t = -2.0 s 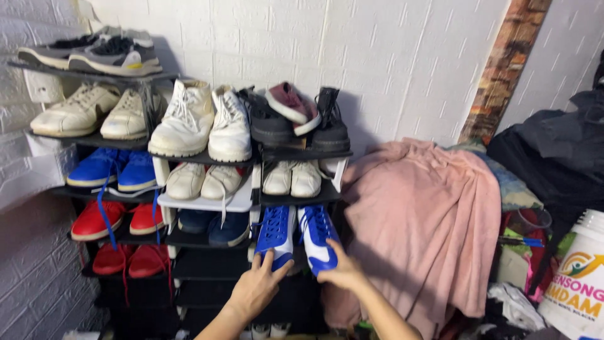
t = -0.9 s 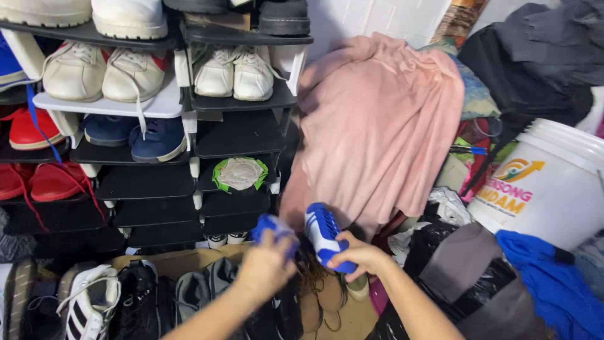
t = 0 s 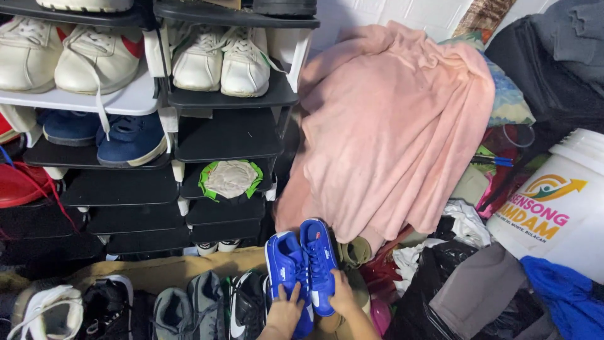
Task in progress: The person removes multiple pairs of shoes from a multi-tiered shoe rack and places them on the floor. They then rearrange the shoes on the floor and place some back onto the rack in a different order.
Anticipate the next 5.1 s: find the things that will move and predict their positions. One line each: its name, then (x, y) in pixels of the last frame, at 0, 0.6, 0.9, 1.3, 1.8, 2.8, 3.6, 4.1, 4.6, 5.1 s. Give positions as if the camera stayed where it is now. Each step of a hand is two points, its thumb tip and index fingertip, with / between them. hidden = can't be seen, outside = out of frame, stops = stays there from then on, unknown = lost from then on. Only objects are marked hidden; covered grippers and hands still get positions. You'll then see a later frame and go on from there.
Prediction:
blue and white Puma sneaker: (287, 279) (289, 296) (263, 317) stops
blue and white Puma sneaker: (319, 264) (324, 283) (282, 309) stops
navy sneaker: (71, 127) (71, 127) (71, 127) (71, 127) (50, 140) outside outside outside outside outside
navy sneaker: (131, 138) (131, 138) (131, 138) (131, 138) (112, 151) (85, 185) (194, 290) (229, 330) outside outside
left hand: (294, 311)/(300, 301) (267, 312)/(275, 301) (182, 272)/(190, 259) (6, 226)/(8, 196) (12, 158)/(17, 127) outside outside outside outside outside
right hand: (328, 295)/(331, 267) (319, 277)/(317, 262) (243, 234)/(237, 229) (79, 205)/(56, 176) (56, 193)/(41, 147) (55, 268)/(40, 249) outside outside outside (164, 324)/(167, 322)

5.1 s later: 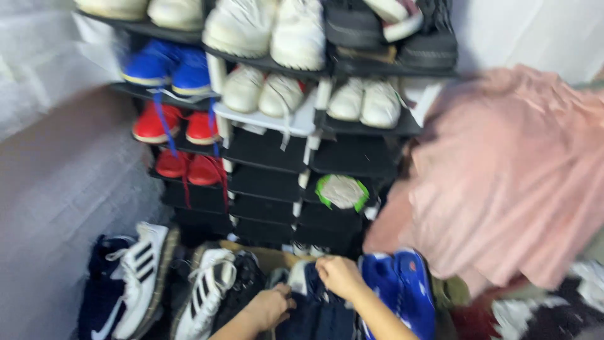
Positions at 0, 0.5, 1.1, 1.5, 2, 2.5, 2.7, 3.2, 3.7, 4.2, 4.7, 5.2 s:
dark red high-top sneaker: (207, 170) (207, 170) (207, 170) (207, 172) (199, 183) (208, 189) (207, 201) (219, 202) (205, 198) (146, 233) (142, 255) (142, 256)
dark red high-top sneaker: (173, 163) (173, 163) (173, 163) (173, 163) (173, 163) (173, 163) (173, 163) (172, 164) (131, 191) (96, 248) (93, 260) (87, 267)
left hand: (285, 317)/(292, 307) (201, 189)/(203, 179) (193, 147)/(199, 132) (196, 193)/(201, 168) (187, 222)/(193, 204) (170, 199)/(164, 181) (161, 188)/(164, 173) (175, 177)/(180, 162) (85, 241)/(111, 203) (73, 315)/(94, 286) (86, 304)/(102, 278) (86, 310)/(98, 286)
right hand: (319, 271)/(319, 270) (276, 187)/(270, 164) (264, 202)/(263, 167) (267, 202)/(267, 166) (250, 206)/(248, 167) (218, 224)/(211, 203) (224, 235)/(215, 219) (234, 227)/(232, 222) (200, 243)/(197, 220) (127, 300)/(120, 287) (135, 312)/(94, 314) (132, 319)/(94, 318)

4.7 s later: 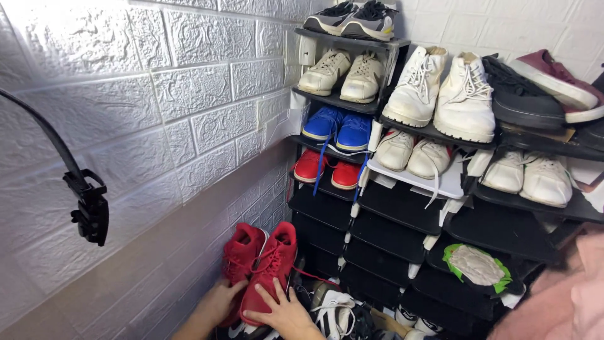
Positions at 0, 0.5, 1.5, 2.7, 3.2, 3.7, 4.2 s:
dark red high-top sneaker: (271, 272) (270, 272) (267, 279) (276, 259) stops
dark red high-top sneaker: (240, 264) (232, 269) (236, 263) (230, 254) stops
bright red low-top sneaker: (345, 175) (345, 175) (345, 175) (345, 175) (335, 170) (336, 171) (334, 187)
left hand: (232, 299)/(246, 281) (230, 304)/(239, 287) (239, 256)/(234, 250) (283, 221)/(287, 211) (305, 179)/(318, 165) (305, 186)/(319, 173) (300, 207)/(312, 187)
right hand: (271, 319)/(246, 309) (269, 325)/(247, 312) (264, 330)/(248, 322) (326, 222)/(323, 212) (337, 188)/(327, 175) (329, 187)/(323, 176) (325, 220)/(320, 216)

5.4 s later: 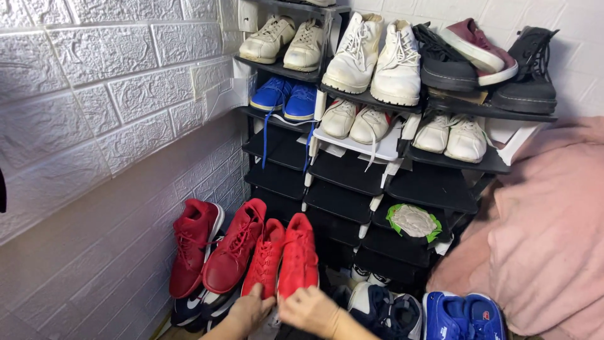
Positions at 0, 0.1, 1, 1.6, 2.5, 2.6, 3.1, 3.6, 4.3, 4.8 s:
bright red low-top sneaker: (263, 260) (263, 261) (267, 276) (268, 274) hidden hidden hidden (366, 271) stops
bright red low-top sneaker: (298, 257) (294, 265) (298, 283) (297, 284) (300, 287) stops
white sneaker with red swoosh: (338, 118) (338, 118) (338, 118) (338, 118) (337, 116) (337, 117) (336, 122) (344, 117) (357, 264) (342, 300)
white sneaker with red swoosh: (370, 125) (370, 125) (370, 125) (370, 125) (366, 123) (366, 124) (369, 127) (389, 133) (407, 244) (389, 293)
left hand: (261, 310)/(272, 297) (258, 317)/(267, 296) (262, 292)/(265, 271) (269, 289)/(271, 271) (344, 139)/(342, 114) (345, 139)/(346, 113) (340, 142)/(343, 119) (342, 158)/(346, 126) (351, 310)/(364, 285) outside/(353, 339)
right hand: (289, 312)/(281, 300) (282, 324)/(275, 316) (285, 336)/(268, 317) (299, 296)/(293, 283) (352, 141)/(355, 122) (349, 141)/(354, 122) (345, 151)/(352, 130) (369, 182)/(369, 159) (413, 278)/(406, 259) outside/(368, 327)

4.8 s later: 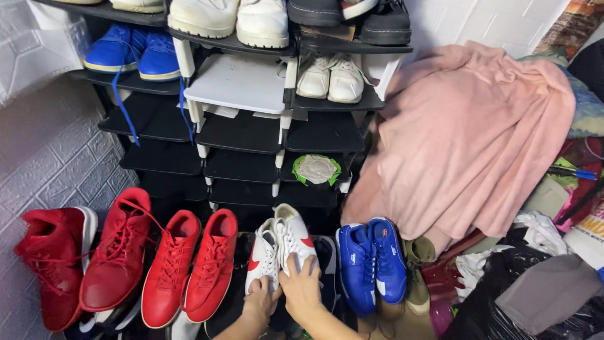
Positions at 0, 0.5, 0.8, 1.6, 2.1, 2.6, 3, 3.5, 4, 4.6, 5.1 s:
white sneaker with red swoosh: (263, 258) (265, 264) (265, 268) (280, 249) stops
white sneaker with red swoosh: (296, 241) (293, 264) (293, 267) (312, 250) stops
white sneaker with green swoosh: (314, 77) (314, 77) (314, 77) (314, 77) (309, 72) (318, 80) (314, 75) (325, 127) (337, 212) (339, 243) (350, 256)
white sneaker with green swoosh: (345, 80) (345, 80) (345, 80) (345, 80) (341, 77) (349, 82) (355, 86) (398, 123) (368, 220) (358, 251) (365, 228)
left hand: (268, 311)/(281, 287) (255, 309)/(272, 286) (255, 293)/(267, 279) (256, 218)/(263, 211) (325, 104)/(322, 76) (319, 94)/(327, 74) (321, 104)/(332, 88) (331, 121)/(319, 101) (354, 241)/(354, 212) (354, 286)/(358, 267) (347, 295)/(367, 275)
right hand: (292, 295)/(286, 275) (289, 315)/(280, 296) (289, 297)/(285, 292) (306, 184)/(303, 181) (330, 102)/(334, 76) (336, 102)/(339, 74) (359, 124)/(351, 103) (415, 150)/(414, 114) (378, 259)/(373, 245) (358, 261)/(356, 258) (370, 233)/(377, 227)

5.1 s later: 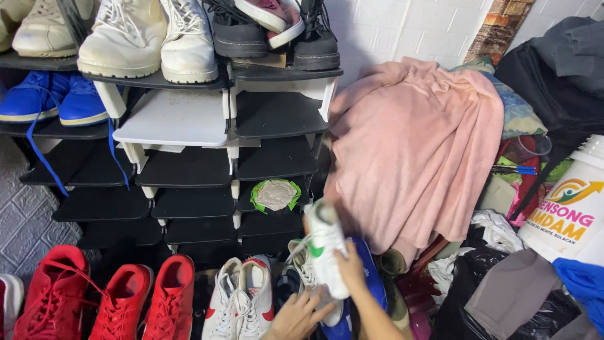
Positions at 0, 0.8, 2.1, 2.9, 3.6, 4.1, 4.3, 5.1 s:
white sneaker with green swoosh: (327, 247) (348, 268) hidden hidden hidden hidden hidden hidden
royal blue sneaker with cream sole: (83, 101) (83, 101) (72, 96) (42, 123) (125, 153) (142, 145) (143, 143) (73, 180)
royal blue sneaker with cream sole: (28, 96) (28, 96) (28, 96) (28, 96) (28, 96) (34, 92) (37, 93) outside
left hand: (312, 324)/(330, 299) (263, 292)/(271, 272) (81, 132)/(61, 105) (47, 183)/(45, 159) (14, 153)/outside (52, 124)/(17, 80) (36, 122)/(13, 91) outside
right hand: (331, 253)/(338, 246) (352, 270)/(362, 247) (193, 165)/(179, 133) (171, 176)/(167, 133) (156, 179)/(124, 164) (160, 178)/(144, 150) (157, 175)/(145, 147) (106, 219)/(63, 195)

